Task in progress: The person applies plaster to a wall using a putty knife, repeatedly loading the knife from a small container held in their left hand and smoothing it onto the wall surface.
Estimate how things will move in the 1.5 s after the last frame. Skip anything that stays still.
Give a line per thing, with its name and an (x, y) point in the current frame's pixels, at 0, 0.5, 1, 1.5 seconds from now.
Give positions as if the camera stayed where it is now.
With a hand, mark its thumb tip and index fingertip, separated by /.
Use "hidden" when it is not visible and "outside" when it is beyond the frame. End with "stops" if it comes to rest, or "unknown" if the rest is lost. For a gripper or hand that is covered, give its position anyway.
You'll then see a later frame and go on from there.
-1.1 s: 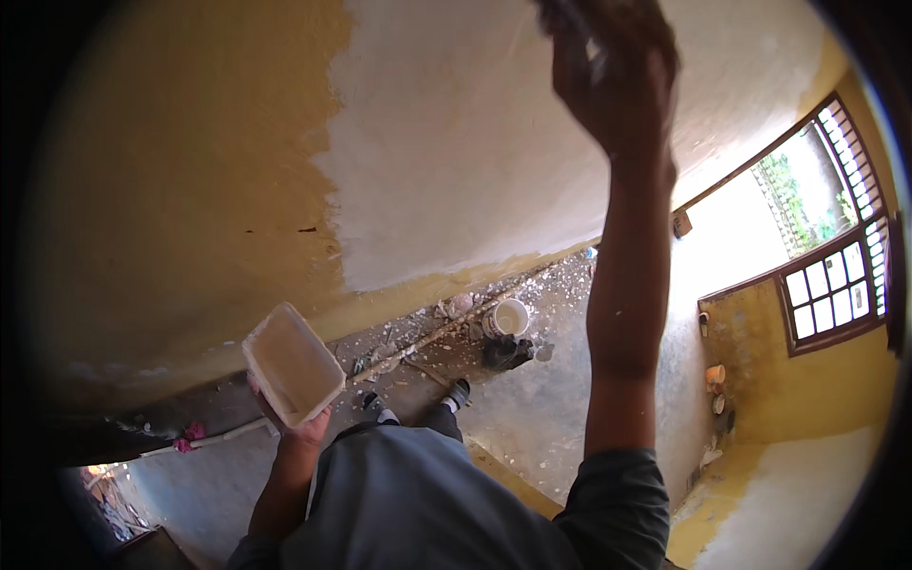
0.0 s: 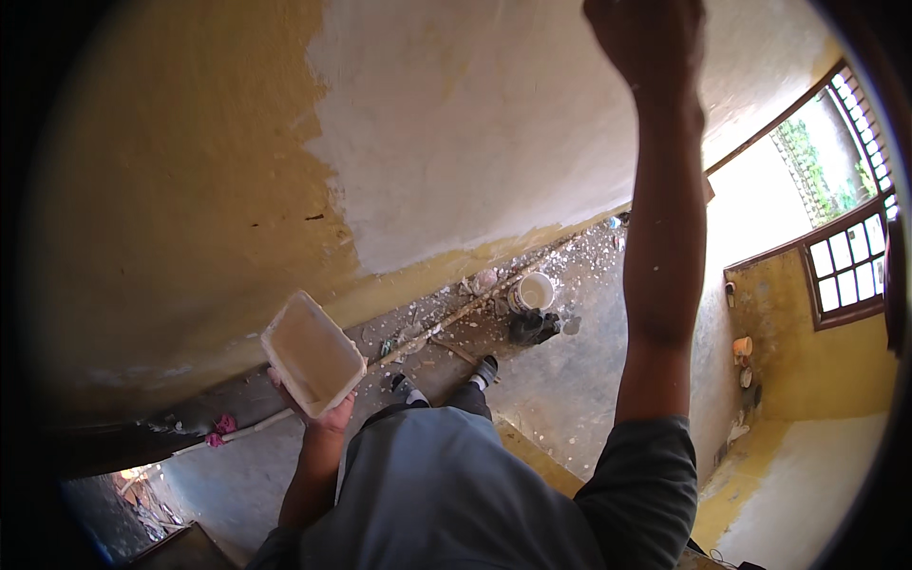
rectangular plastic plaster container: (314, 355) (316, 353) (349, 340) (358, 335)
red plaster-covered putty knife: hidden (539, 134) (579, 168) (506, 110)
left hand: (270, 374)/(302, 332) (272, 371)/(301, 333) (305, 360)/(331, 316) (314, 358)/(340, 312)
right hand: outside (548, 166)/(535, 143) (560, 172)/(570, 150) (503, 141)/(510, 114)

